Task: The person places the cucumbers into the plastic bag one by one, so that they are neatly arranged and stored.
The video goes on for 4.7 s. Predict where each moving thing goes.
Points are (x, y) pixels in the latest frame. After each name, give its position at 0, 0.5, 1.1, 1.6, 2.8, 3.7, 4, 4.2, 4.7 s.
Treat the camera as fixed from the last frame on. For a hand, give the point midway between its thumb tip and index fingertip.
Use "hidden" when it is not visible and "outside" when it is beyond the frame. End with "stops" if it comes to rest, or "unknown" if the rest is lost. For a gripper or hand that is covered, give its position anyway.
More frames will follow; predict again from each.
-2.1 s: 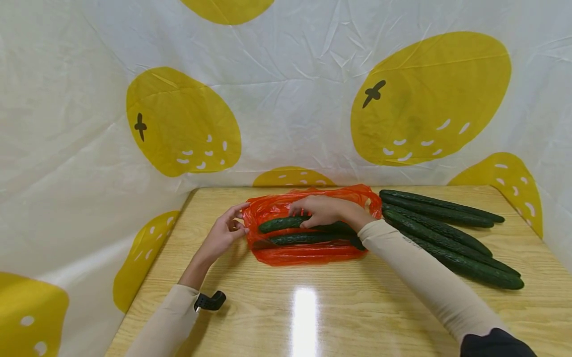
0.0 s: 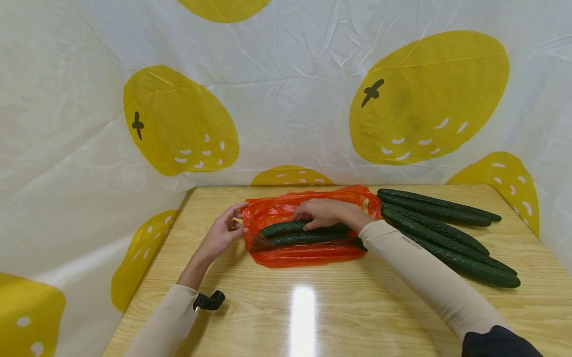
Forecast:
right hand: (303, 226) (318, 225) (333, 224) (354, 224) (401, 234) (427, 249) (432, 251) stops

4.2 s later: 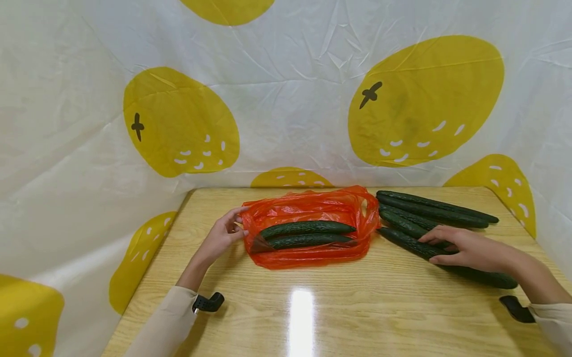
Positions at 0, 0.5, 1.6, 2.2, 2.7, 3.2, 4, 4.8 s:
dark green cucumber with pointed tip: (444, 259) (444, 259) (441, 261) (437, 271) (441, 274) (443, 265) (435, 250) (413, 239)
right hand: (433, 251) (433, 251) (433, 253) (432, 267) (436, 271) (438, 264) (432, 248) (408, 238)

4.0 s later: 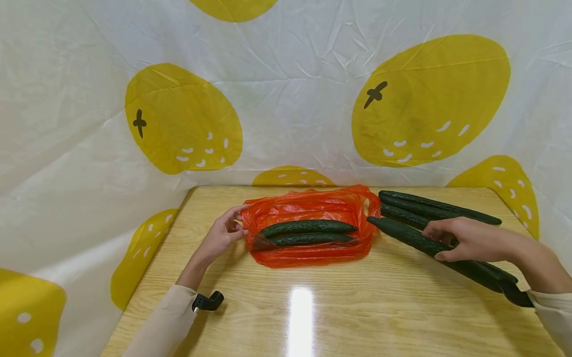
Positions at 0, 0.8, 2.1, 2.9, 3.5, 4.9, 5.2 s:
dark green cucumber with pointed tip: (438, 251) (416, 240) (366, 218) (343, 212) (326, 211) (306, 213) (305, 213)
right hand: (434, 249) (410, 238) (362, 218) (340, 213) (328, 211) (304, 214) (304, 214)

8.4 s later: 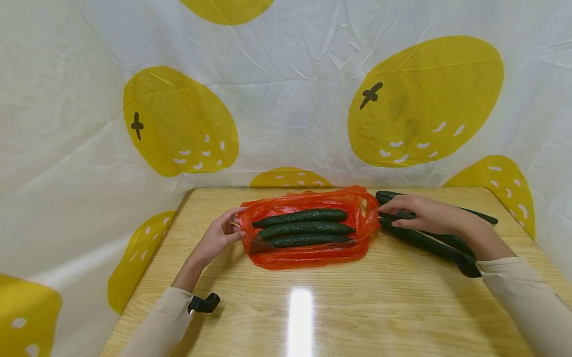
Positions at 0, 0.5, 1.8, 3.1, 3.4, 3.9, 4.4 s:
long tapered dark green cucumber: (441, 250) (441, 250) (439, 249) (435, 254) (437, 248) (437, 232) (430, 220)
right hand: (391, 220) (412, 231) (422, 238) (422, 250) (423, 244) (428, 228) (419, 215)

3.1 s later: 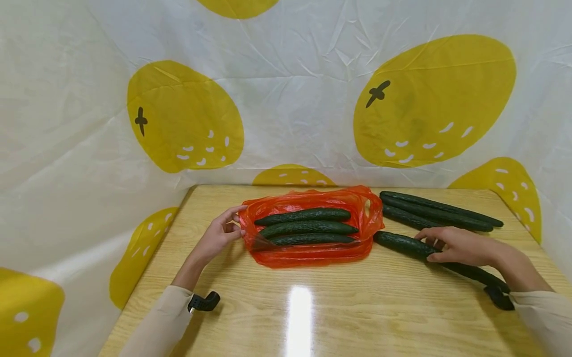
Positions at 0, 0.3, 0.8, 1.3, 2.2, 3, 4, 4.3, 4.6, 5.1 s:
long tapered dark green cucumber: (440, 256) (442, 250) (442, 233) (435, 221) (401, 206) (373, 200) (338, 198) (328, 198) (319, 197) (312, 198)
right hand: (426, 251) (428, 245) (433, 229) (424, 216) (386, 203) (361, 201) (328, 200) (321, 201) (314, 198) (307, 199)

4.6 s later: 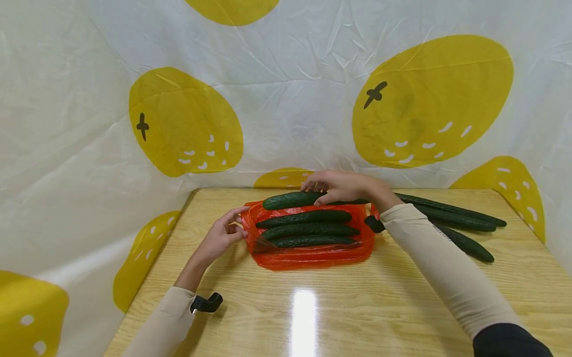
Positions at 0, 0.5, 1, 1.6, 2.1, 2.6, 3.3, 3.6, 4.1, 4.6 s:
long tapered dark green cucumber: (317, 197) (311, 199) (309, 201) (307, 203) stops
right hand: (313, 199) (306, 200) (303, 204) (300, 206) (301, 207) (306, 207) (320, 204) (329, 203) (349, 202) (368, 203)

